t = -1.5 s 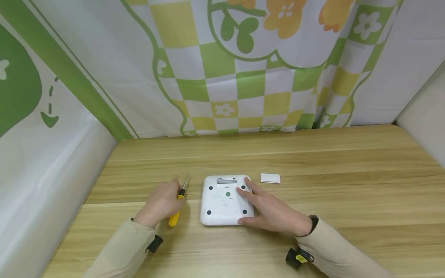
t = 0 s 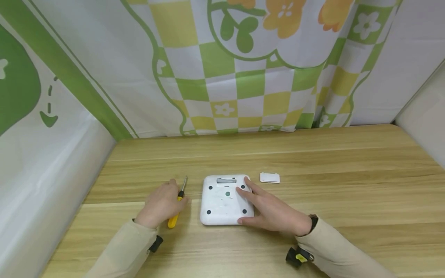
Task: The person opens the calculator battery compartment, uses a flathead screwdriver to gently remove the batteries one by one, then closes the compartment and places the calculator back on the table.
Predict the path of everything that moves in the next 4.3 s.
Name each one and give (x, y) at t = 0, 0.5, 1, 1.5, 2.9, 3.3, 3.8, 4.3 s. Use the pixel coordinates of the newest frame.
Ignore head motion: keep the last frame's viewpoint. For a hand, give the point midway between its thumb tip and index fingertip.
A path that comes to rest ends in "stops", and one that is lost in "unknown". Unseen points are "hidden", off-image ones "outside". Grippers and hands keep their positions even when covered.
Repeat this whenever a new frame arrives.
left hand: (177, 193) (189, 188) (202, 193) (208, 194) stops

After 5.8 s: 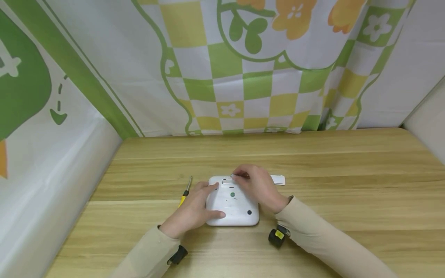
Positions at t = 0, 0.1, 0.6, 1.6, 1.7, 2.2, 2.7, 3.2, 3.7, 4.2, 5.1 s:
gray battery: (239, 177) (242, 177) (259, 177) (274, 192) stops
white battery cover: (277, 180) (277, 180) (277, 180) (277, 180) (277, 180) (277, 180) (277, 180) (274, 177) (274, 178) (272, 178) (254, 174)
right hand: (227, 176) (228, 176) (245, 176) (262, 190) (262, 191) (262, 189) (263, 184) (266, 178) (267, 180) (265, 179) (248, 177)

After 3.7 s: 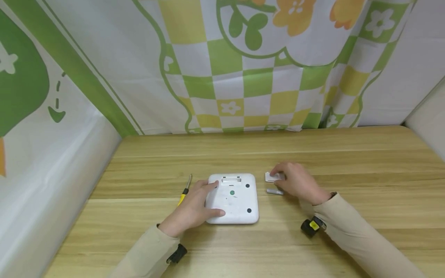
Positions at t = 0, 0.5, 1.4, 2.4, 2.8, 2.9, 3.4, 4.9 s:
white battery cover: (274, 177) (272, 176) (255, 173) (232, 181) stops
right hand: (267, 178) (265, 177) (248, 175) (227, 182) (224, 182) (224, 182) (222, 182) (227, 186)

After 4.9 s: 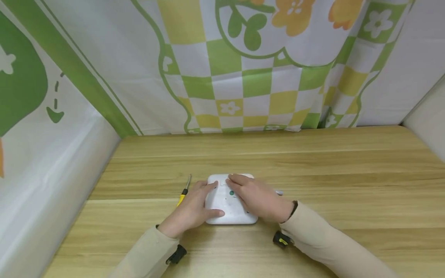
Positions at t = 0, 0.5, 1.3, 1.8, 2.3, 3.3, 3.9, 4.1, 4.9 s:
white calculator: (232, 199) (232, 199) (232, 199) (232, 199) (231, 200) (232, 193) (232, 190) stops
left hand: (214, 195) (214, 195) (210, 192) (209, 189) (209, 188) (203, 177) (214, 177) (217, 176) (222, 174)
right hand: (226, 186) (226, 188) (228, 195) (228, 196) (225, 196) (226, 184) (227, 178) (227, 176) (225, 171)

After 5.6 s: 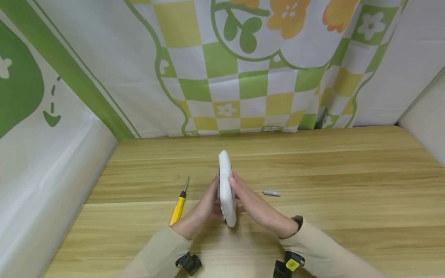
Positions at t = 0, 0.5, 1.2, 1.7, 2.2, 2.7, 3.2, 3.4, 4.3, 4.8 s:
white calculator: (227, 189) (228, 190) (229, 193) (229, 195) (228, 195) (227, 196) (225, 198) stops
left hand: (219, 179) (218, 181) (217, 183) (214, 186) (209, 184) (205, 188) (204, 193) stops
right hand: (225, 172) (227, 173) (234, 176) (239, 177) (241, 179) (243, 183) (241, 188) (240, 189) stops

